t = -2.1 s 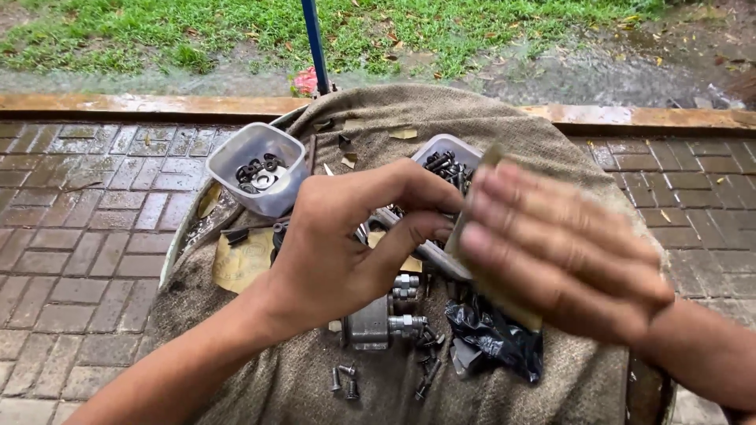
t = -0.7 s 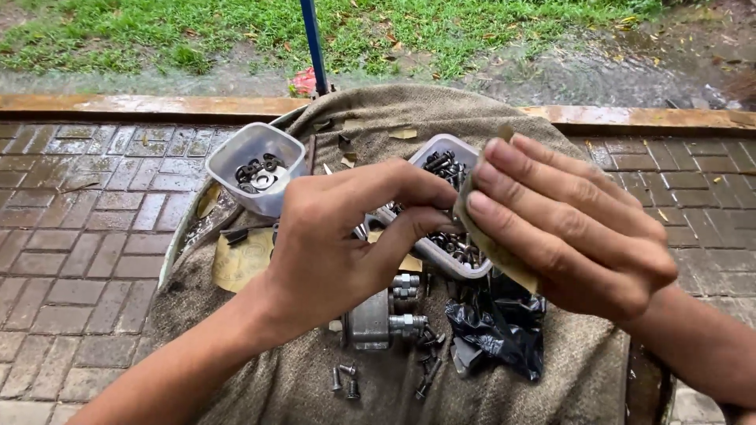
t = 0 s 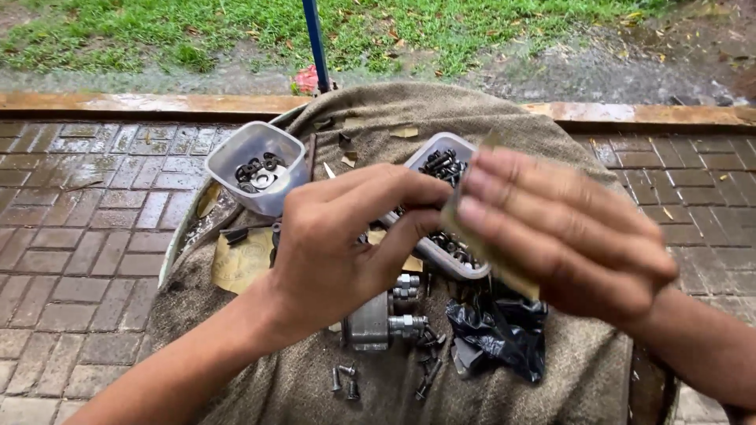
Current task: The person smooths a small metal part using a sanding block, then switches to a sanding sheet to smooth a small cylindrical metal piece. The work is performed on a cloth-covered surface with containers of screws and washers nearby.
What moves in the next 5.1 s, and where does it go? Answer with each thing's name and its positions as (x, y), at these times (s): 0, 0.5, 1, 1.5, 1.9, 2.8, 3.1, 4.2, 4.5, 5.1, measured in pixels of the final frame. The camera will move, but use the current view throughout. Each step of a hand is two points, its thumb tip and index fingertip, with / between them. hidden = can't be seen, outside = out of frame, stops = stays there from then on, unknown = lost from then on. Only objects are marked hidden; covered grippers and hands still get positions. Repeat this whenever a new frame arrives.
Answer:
folded tan sandpaper: (478, 231) (481, 228) (476, 226) (482, 229) (467, 252) (479, 245) (475, 265) (494, 240) (497, 245) (478, 277)
small metal bolt: hidden hidden hidden hidden hidden (449, 209) (454, 210) (461, 224) hidden hidden
left hand: (441, 211)/(446, 200) (440, 208)/(448, 196) (434, 205)/(444, 194) (439, 207)/(450, 200) (435, 208)/(449, 205) (428, 206)/(452, 202) (432, 208)/(456, 213) (445, 219)/(463, 223) (447, 217)/(461, 222) (442, 219)/(457, 219)
right hand: (461, 225)/(468, 216) (451, 215)/(463, 206) (458, 227)/(457, 207) (459, 220)/(463, 203) (449, 260)/(445, 240) (462, 238)/(465, 228) (447, 268)/(450, 258) (472, 255)/(479, 238) (467, 227)/(476, 221) (454, 281)/(452, 276)

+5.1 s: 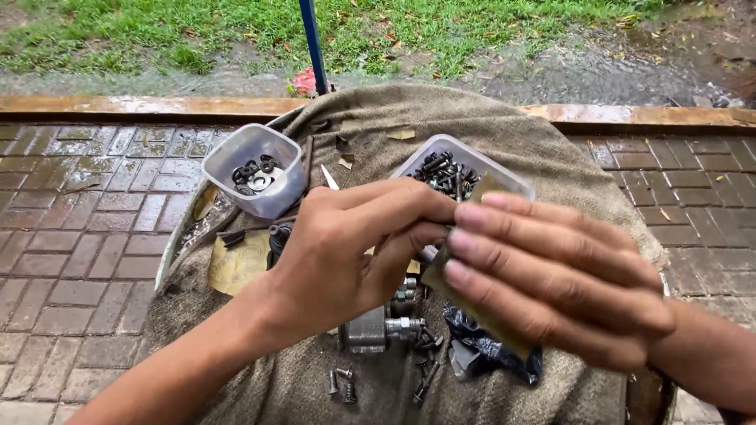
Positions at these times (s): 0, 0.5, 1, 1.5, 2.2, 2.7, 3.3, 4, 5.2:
folded tan sandpaper: (472, 279) (474, 274) (495, 263) (474, 273) (473, 281) (478, 284) (483, 242) (486, 256) (488, 269)
left hand: (436, 221)/(451, 221) (436, 220)/(451, 216) (429, 216)/(452, 215) (422, 212)/(451, 219) (428, 216)/(451, 225) (433, 217)/(449, 218) (433, 211)/(447, 218) (436, 215)/(449, 216) (439, 218)/(454, 215)
right hand: (449, 283)/(447, 278) (445, 286)/(446, 266) (455, 249)/(475, 239) (444, 272)/(457, 257) (464, 288)/(455, 274) (464, 289)/(456, 275) (452, 230)/(464, 218) (454, 249)/(459, 235) (455, 249)/(464, 249)

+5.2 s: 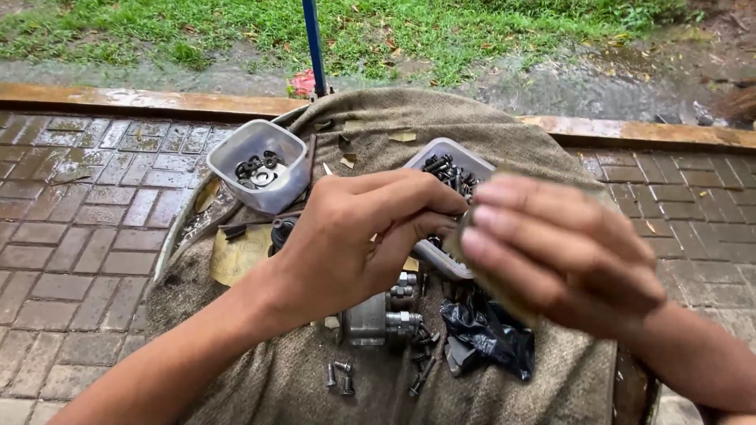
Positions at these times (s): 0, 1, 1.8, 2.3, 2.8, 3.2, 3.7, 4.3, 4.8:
folded tan sandpaper: (489, 262) (484, 248) (520, 242) (499, 244) (492, 238) (473, 267) (481, 262) (478, 258) (476, 274)
small metal bolt: (461, 220) hidden (463, 207) stops
left hand: (445, 212)/(459, 210) (434, 201)/(449, 197) (439, 202)/(451, 202) (439, 200)/(455, 204) (438, 199)/(452, 208) (436, 198)/(452, 205) (439, 198)/(447, 204) stops
right hand: (458, 244)/(468, 242) (440, 238)/(453, 235) (496, 251)/(507, 215) (460, 221)/(474, 216) (459, 220)/(472, 208) (454, 256)/(456, 245) (453, 247)/(454, 236) (446, 242)/(454, 234) (452, 257)/(454, 245)

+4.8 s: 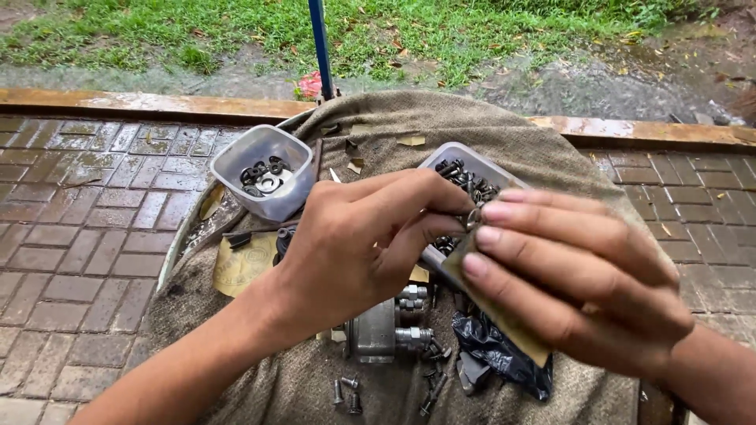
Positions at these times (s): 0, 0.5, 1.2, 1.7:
folded tan sandpaper: (491, 293) (491, 285) (502, 246) (498, 240)
right hand: (466, 273)/(468, 261) (459, 264)/(467, 257) (475, 235)/(483, 217) (469, 217)/(480, 213)

